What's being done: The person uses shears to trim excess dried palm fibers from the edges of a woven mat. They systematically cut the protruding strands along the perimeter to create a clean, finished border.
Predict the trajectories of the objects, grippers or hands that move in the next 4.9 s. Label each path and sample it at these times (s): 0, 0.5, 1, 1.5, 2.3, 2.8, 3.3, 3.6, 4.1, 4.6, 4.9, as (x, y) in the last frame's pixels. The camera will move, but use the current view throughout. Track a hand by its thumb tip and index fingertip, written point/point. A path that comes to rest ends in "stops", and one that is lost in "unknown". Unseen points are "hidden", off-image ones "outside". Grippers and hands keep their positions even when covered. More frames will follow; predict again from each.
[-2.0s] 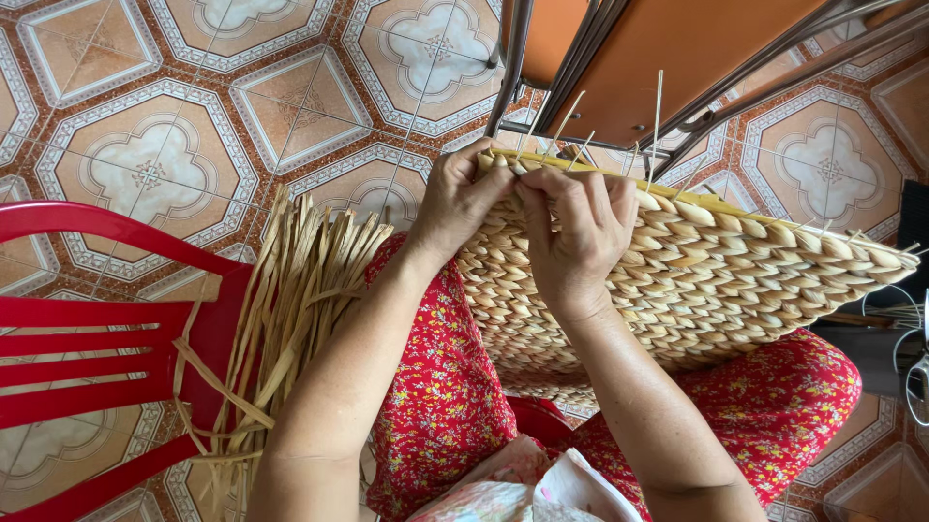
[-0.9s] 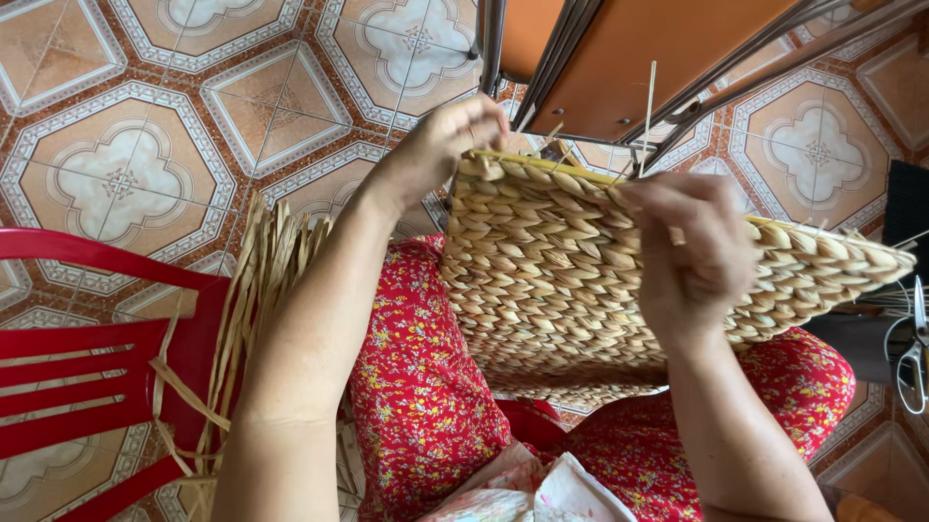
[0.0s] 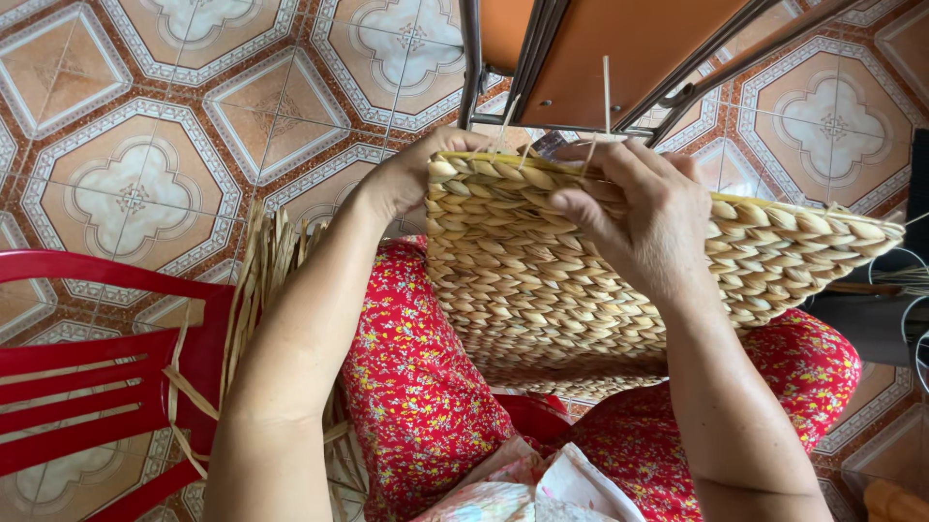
woven palm fiber mat: (602, 276) (563, 260) (600, 276) (603, 275) (571, 273) (576, 270) (592, 278) stops
large metal shears: (923, 355) (923, 355) outside outside outside outside (892, 322) (827, 306) (727, 211) (689, 214) (723, 184)
left hand: (501, 160)/(516, 164) (433, 156)/(451, 162) (512, 170)/(507, 133) (530, 176)/(520, 168) (449, 191)/(464, 169) (450, 158)/(462, 123) (507, 182)/(474, 136) (621, 156)/(605, 93) (655, 163)/(664, 144) (647, 150)/(640, 138) (523, 41)/(488, 19)
right hand: (559, 192)/(578, 165) (666, 196)/(699, 152) outside (598, 185)/(632, 140) outside (924, 372)/outside unknown

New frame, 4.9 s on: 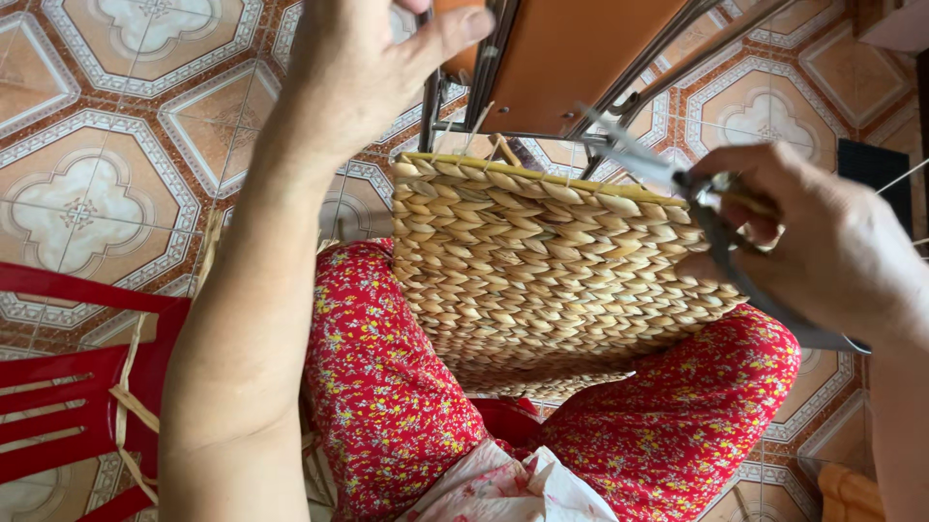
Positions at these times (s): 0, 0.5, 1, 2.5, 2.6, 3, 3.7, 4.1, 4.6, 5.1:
woven palm fiber mat: (566, 276) (566, 276) (566, 276) (566, 276) (566, 276) (566, 276) (585, 272) (587, 276) (586, 277) (569, 274)
large metal shears: (682, 181) (586, 202) (542, 214) (536, 179) (522, 179) (497, 177) (478, 265) (469, 255) (454, 246) (554, 261)
left hand: (486, 43)/(451, 21) (476, 132)/(466, 124) (476, 138)/(463, 132) (458, 120)/(443, 96) (460, 128)/(447, 117) (444, 103)/(427, 101) (453, 162)/(459, 150) (447, 154)/(454, 146) (442, 157)/(443, 145) (539, 173)/(540, 158)
right hand: (678, 261)/(701, 172) (610, 276)/(635, 191) (578, 270)/(588, 197) (573, 252)/(588, 165) (564, 248)/(580, 159) (547, 228)/(548, 156) (510, 254)/(491, 222) (514, 247)/(480, 209) (494, 248)/(473, 202) (583, 259)/(558, 223)

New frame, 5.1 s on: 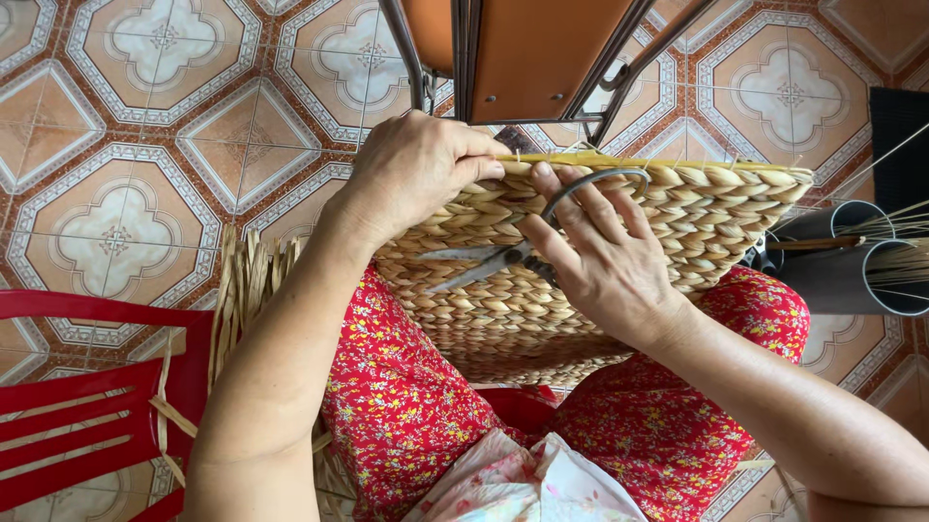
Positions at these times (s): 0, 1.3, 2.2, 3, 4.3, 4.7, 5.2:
woven palm fiber mat: (559, 264) (552, 261) (536, 264) (531, 260) (537, 253) (523, 256) (524, 254)
large metal shears: (514, 255) (513, 289) (588, 257) (573, 223) (646, 275) (650, 256) (649, 236)
left hand: (503, 170)/(504, 155) (473, 140)/(462, 153) (603, 173)/(579, 168) (586, 164)/(568, 154) (643, 174)/(647, 147) (707, 167)/(719, 162) (693, 152)/(704, 153)
right hand: (561, 248)/(528, 216) (549, 294)/(527, 251) (624, 256)/(610, 222) (607, 244)/(595, 190) (673, 277)/(671, 236) (691, 266)/(684, 228) (703, 240)/(683, 204)

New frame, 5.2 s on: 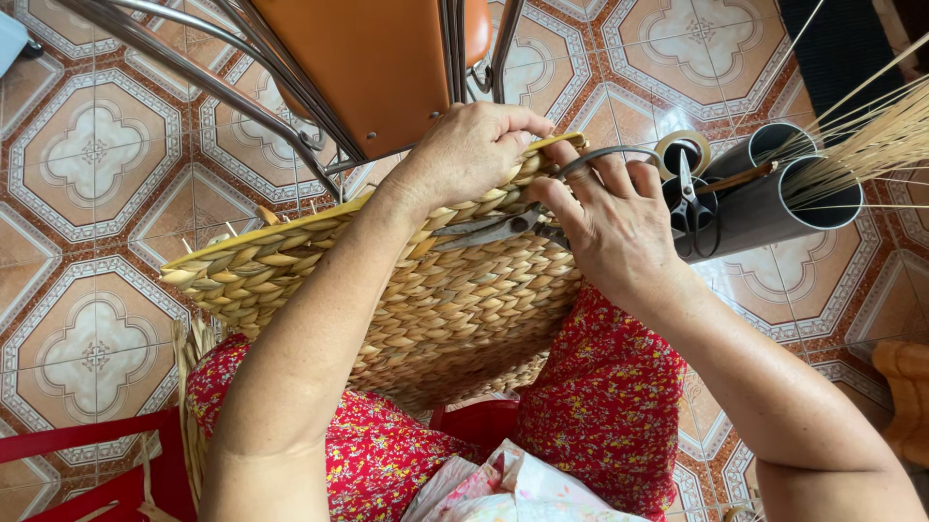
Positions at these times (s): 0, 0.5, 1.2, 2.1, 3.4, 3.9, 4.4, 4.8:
woven palm fiber mat: (414, 276) (408, 288) (433, 289) (428, 278) (511, 191) (438, 247) (419, 263) (401, 279)
large metal shears: (520, 225) (659, 239) (662, 170) (627, 183) (856, 196) (738, 382) (783, 360) (655, 281)
left hand: (531, 133)/(548, 127) (555, 128)/(548, 129) (370, 187)/(364, 148) (247, 282)/(262, 268) (216, 158)/(267, 174) unknown
right hand: (574, 212)/(537, 186) (604, 231)/(655, 197) (605, 205)/(633, 176) (582, 210)/(597, 163) (832, 146)/(863, 83) (723, 358)/(740, 325) (749, 321)/(790, 302) (629, 303)/(657, 285)

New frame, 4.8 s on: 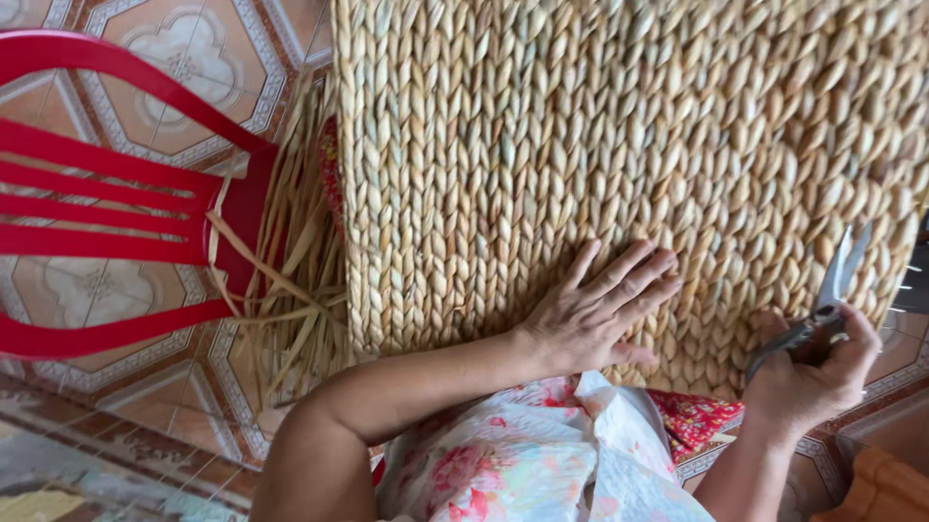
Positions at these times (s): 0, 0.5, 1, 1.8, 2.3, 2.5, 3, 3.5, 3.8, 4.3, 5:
woven palm fiber mat: (617, 167) (550, 204) (550, 204) (547, 218) (596, 223) (598, 213) (641, 234) (631, 108) (598, 230) (616, 195) (616, 195)
large metal shears: (824, 315) (798, 304) (741, 292) (505, 338) outside outside outside outside outside (708, 133) (583, 138)
left hand: (657, 365)/(680, 277) (528, 299)/(522, 236) (409, 297)/(413, 285) (438, 318)/(432, 312) (338, 248)/(334, 221) (342, 250)/(357, 226) (292, 204)/(339, 158) outside (349, 32)/(364, 50) (435, 36)/outside (520, 79)/(511, 73)
right hand: (774, 320)/(827, 319) (747, 328)/(791, 315) (676, 322)/(728, 292) (548, 376)/(512, 317) outside outside outside outside outside (708, 184)/(732, 122) (611, 187)/(599, 123)

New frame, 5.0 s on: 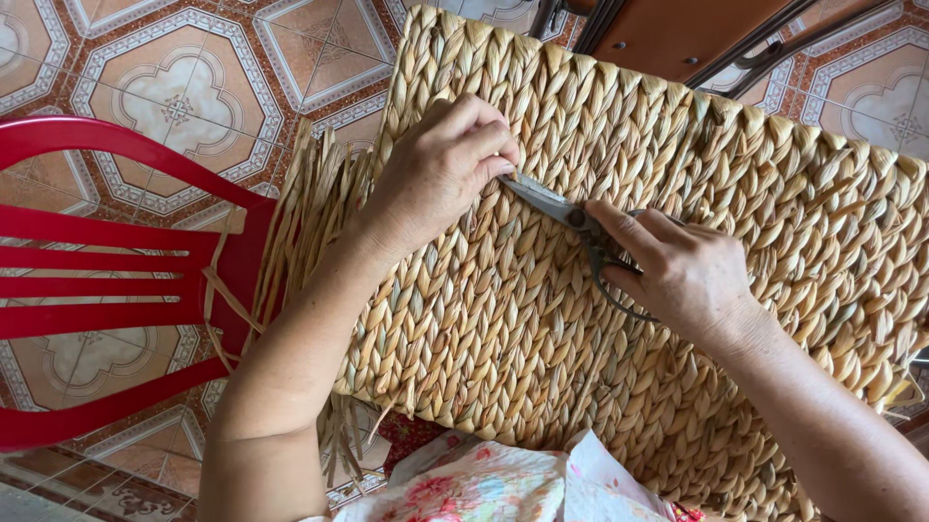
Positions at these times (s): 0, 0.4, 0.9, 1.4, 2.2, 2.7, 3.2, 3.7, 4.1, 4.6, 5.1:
large metal shears: (576, 218) (604, 186) (561, 187) (561, 176) (545, 158) (571, 140) (547, 138) (505, 163) (480, 173) (493, 170) (488, 169)
left hand: (513, 165)/(504, 161) (477, 107)/(474, 92) (504, 125)/(496, 126) (416, 115)/(405, 111) (426, 72)/(438, 63) (483, 73)/(468, 77) (412, 48)/(411, 49) (385, 153)/(374, 156) (370, 117)/(358, 124) (378, 165)/(368, 173) (383, 171)/(368, 169)
right hand: (605, 264)/(593, 206) (606, 247)/(619, 181) (587, 242)/(575, 181) (585, 230)/(581, 166) (567, 205)/(564, 146) (596, 201)/(596, 134) (566, 189)/(559, 128) (543, 211)/(519, 142) (519, 213)/(490, 157) (537, 214)/(503, 148) (533, 213)/(498, 152)

